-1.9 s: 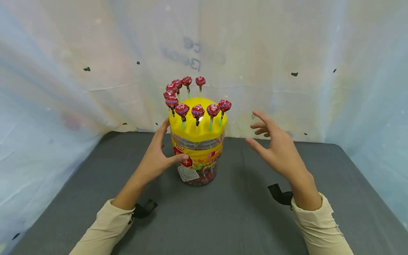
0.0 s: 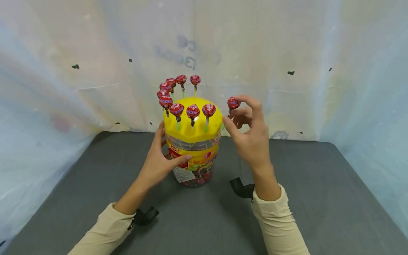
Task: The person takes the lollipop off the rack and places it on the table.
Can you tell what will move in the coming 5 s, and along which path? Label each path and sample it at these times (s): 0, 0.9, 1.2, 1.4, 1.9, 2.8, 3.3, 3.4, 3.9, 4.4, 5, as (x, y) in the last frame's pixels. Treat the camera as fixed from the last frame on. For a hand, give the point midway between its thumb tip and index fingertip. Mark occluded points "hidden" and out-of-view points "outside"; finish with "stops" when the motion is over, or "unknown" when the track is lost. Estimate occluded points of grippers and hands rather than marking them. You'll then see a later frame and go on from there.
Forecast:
red lollipop with green stick: (233, 107) (235, 117) (241, 120) (241, 123) (230, 138) (226, 148) (226, 154) (226, 154) (227, 157) stops
right hand: (228, 108) (231, 118) (237, 122) (236, 125) (226, 138) (223, 148) (222, 154) (222, 155) (223, 157) stops

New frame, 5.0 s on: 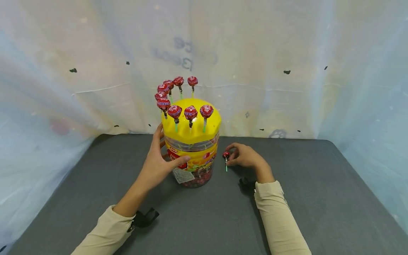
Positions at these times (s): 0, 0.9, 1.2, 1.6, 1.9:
right hand: (224, 157) (224, 129) (220, 123) (217, 120) (216, 120)

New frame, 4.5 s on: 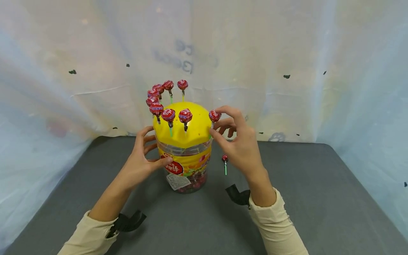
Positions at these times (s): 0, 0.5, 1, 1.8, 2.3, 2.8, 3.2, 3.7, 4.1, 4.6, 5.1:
red lollipop with green stick: (214, 120) (215, 121) (225, 134) (235, 147) (235, 154) (234, 159) (234, 161) stops
right hand: (211, 121) (212, 123) (222, 136) (231, 148) (233, 155) (231, 160) (231, 161) (231, 160) (231, 160) (231, 160) (223, 144)

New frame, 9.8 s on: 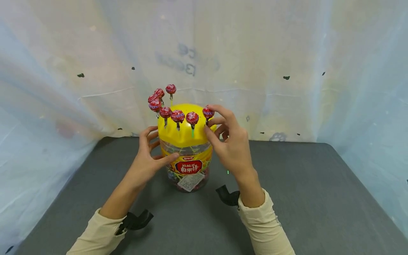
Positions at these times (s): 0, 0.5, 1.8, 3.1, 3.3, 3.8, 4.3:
red lollipop with yellow stick: (208, 116) (214, 116) (247, 136) (244, 149) (243, 150) (243, 154) (244, 158)
right hand: (204, 118) (210, 119) (244, 137) (242, 149) (241, 151) (240, 154) (241, 159)

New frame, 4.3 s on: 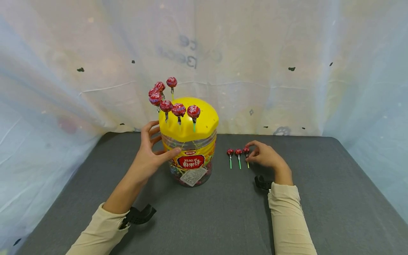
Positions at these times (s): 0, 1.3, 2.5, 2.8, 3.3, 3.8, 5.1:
red lollipop with yellow stick: (247, 153) (248, 154) (250, 156) (250, 156) (248, 156) (249, 156) (243, 165)
right hand: (244, 154) (246, 154) (246, 155) (248, 155) (246, 155) (247, 155) (217, 136)

